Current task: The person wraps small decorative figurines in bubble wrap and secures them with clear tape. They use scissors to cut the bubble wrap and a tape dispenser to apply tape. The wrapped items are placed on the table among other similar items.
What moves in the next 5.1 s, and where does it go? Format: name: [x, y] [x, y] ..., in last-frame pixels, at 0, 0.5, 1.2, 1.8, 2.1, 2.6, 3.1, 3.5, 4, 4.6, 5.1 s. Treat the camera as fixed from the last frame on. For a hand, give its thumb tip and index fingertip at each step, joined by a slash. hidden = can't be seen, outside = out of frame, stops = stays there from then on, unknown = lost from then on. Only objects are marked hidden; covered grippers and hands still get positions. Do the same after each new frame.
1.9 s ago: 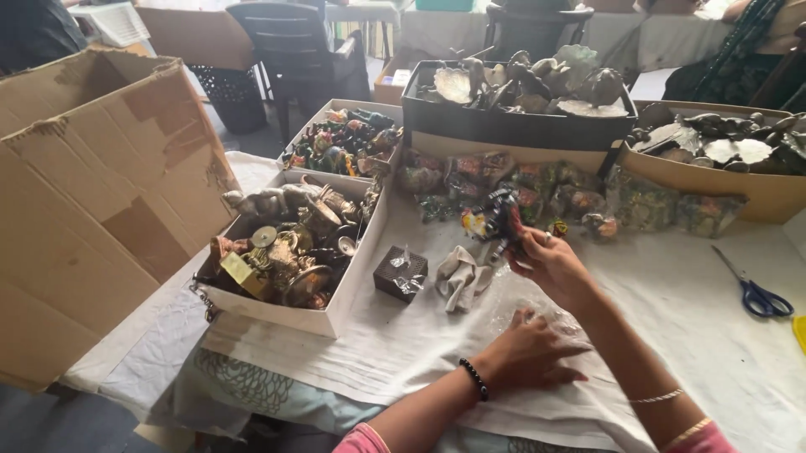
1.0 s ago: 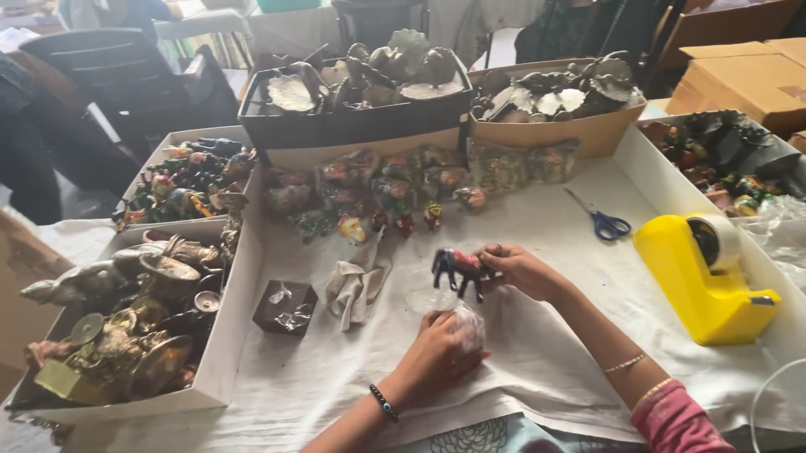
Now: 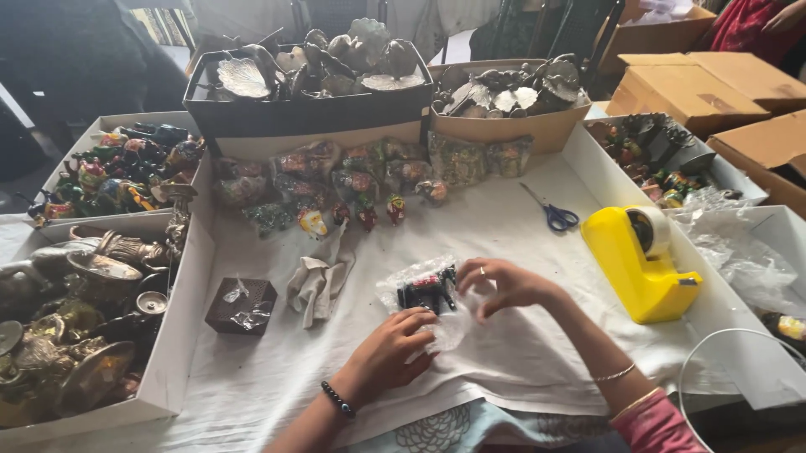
black horse figurine with red saddle: [426, 289] [436, 294] [411, 273] [427, 292] [429, 293] [426, 295] [425, 292] [439, 295] [438, 290] [427, 302] [439, 298]
clear bubble wrap sheet: [431, 305] [450, 323] [442, 312] [437, 318] [436, 316] [436, 292] [430, 285] [437, 284] [430, 277] [427, 298] [443, 294]
left hand: [436, 358]/[430, 346] [443, 318]/[429, 281] [414, 271]/[404, 283] [432, 296]/[409, 292] [434, 295]/[411, 292] [402, 293]/[425, 277] [407, 300]/[388, 294] [432, 308]/[428, 282] [432, 307]/[425, 280] [415, 308]/[398, 280] [428, 329]/[434, 320]
right hand: [479, 323]/[460, 297] [485, 335]/[495, 317] [484, 336]/[492, 321] [484, 337]/[487, 325] [486, 337]/[487, 325] [461, 296]/[453, 274] [441, 273]/[438, 264] [440, 271]/[439, 262] [421, 261]/[421, 251] [451, 305]/[438, 306] [508, 307]/[495, 307]

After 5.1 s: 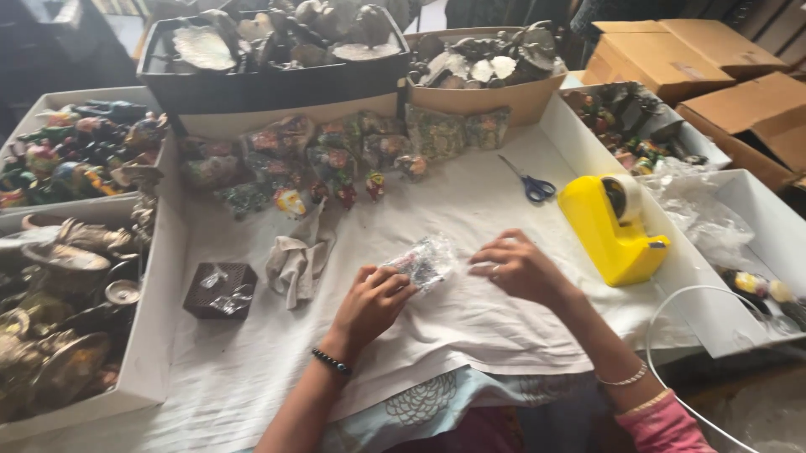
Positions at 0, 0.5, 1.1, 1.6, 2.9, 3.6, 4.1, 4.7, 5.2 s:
clear bubble wrap sheet: [422, 264] [421, 261] [422, 263] [422, 263] [417, 262] [421, 259] [422, 256] [418, 255] [406, 259]
strip of clear tape: hidden hidden [629, 227] [645, 241] hidden [428, 281] [433, 284] hidden hidden
left hand: [407, 300]/[414, 290] [404, 301]/[412, 287] [403, 300]/[410, 289] [404, 300]/[411, 287] [404, 299]/[411, 290] [407, 301]/[413, 293] [415, 316]/[430, 279] [422, 312]/[430, 286] [395, 295]/[375, 277]
right hand: [487, 275]/[474, 275] [653, 223]/[671, 241] [638, 238]/[646, 233] [655, 245]/[677, 228] [570, 272]/[586, 241] [487, 277]/[471, 281] [491, 286]/[471, 285] [467, 259]/[456, 245] [434, 241]/[431, 249]

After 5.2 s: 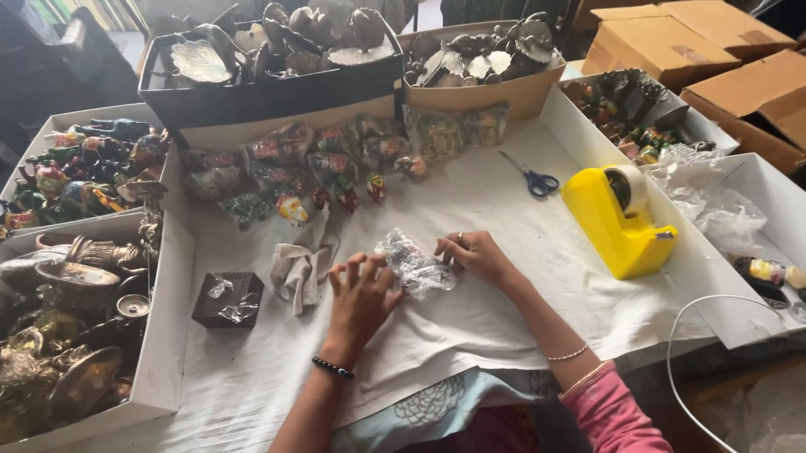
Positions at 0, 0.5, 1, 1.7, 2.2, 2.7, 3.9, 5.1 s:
black horse figurine with red saddle: [413, 264] [412, 263] [406, 265] [401, 262] [398, 258] [404, 259] hidden hidden
clear bubble wrap sheet: [414, 263] [414, 263] [406, 265] [402, 262] [398, 256] [402, 250] [426, 280] [426, 276]
left hand: [405, 299]/[385, 283] [394, 280]/[389, 278] [398, 296]/[411, 290] [410, 307]/[412, 286] [404, 292]/[410, 284] [418, 294]/[415, 271] [420, 269]/[422, 270] [423, 272]/[422, 269]
right hand: [442, 244]/[438, 252] [441, 254]/[436, 258] [442, 295]/[431, 289] [430, 275]/[430, 270] [428, 303]/[419, 284] [425, 281]/[421, 254] [650, 220]/[666, 234] [666, 248]/[699, 214]

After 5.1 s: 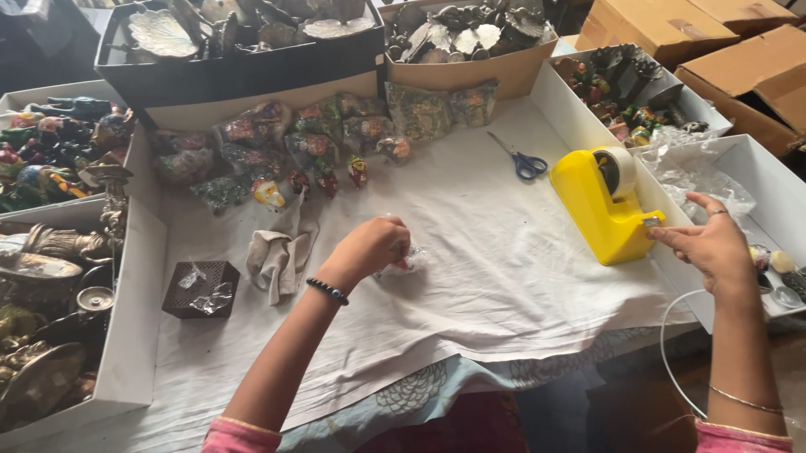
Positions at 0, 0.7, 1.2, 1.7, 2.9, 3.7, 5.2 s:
clear bubble wrap sheet: [405, 260] [401, 256] [394, 248] [396, 247] [384, 240] [382, 250] [382, 250]
strip of clear tape: [650, 226] [480, 262] [399, 250] [391, 191] [375, 238] [228, 277] [201, 278]
left hand: [402, 256]/[400, 254] [397, 247]/[398, 245] [394, 257]/[397, 212] [388, 254]/[389, 188] [387, 245]/[385, 231] [234, 271]/[229, 266] [191, 281]/[180, 273]
right hand: [652, 232]/[687, 196] [483, 267]/[493, 226] [406, 255]/[399, 197] [404, 251]/[402, 175] [429, 209]/[407, 189] [447, 198]/[420, 182] [451, 208]/[415, 199]

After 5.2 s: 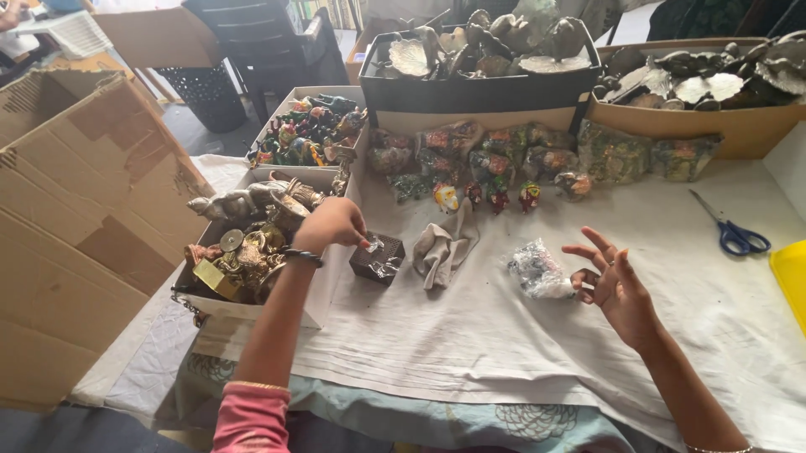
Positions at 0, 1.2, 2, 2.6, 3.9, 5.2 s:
black horse figurine with red saddle: [538, 269] [538, 269] [543, 273] [543, 275] [556, 283] [554, 283]
clear bubble wrap sheet: [540, 271] [540, 271] [545, 274] [544, 279] [560, 284] [560, 286]
left hand: [366, 244]/[360, 236] [375, 265]/[344, 240] [533, 272]/[507, 238] [536, 269]/[541, 256] [571, 298]/[574, 266] [570, 292]/[576, 273]
right hand: [628, 248]/[583, 230] [609, 252]/[573, 233] [564, 278]/[557, 271] [563, 287]/[560, 258] [581, 298]/[573, 263] [584, 293]/[580, 268]

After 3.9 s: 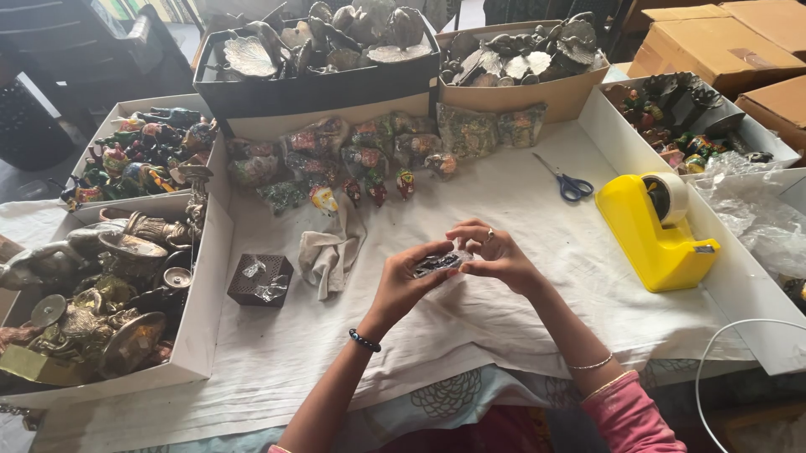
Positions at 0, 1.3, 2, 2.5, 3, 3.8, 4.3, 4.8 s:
black horse figurine with red saddle: [436, 263] [434, 264] [436, 269] [448, 268] [460, 267] stops
clear bubble wrap sheet: [440, 263] [439, 265] [441, 269] [457, 265] [465, 267] stops
left hand: [452, 273]/[450, 243] [450, 267]/[452, 249] [453, 273]/[455, 256] [452, 274]/[455, 267] stops
right hand: [461, 270]/[449, 240] [464, 264]/[456, 244] [464, 264]/[461, 249] [472, 268]/[469, 263] [709, 224]/[724, 229] [699, 234]/[705, 228] [695, 233]/[729, 200] [704, 234]/[735, 189]

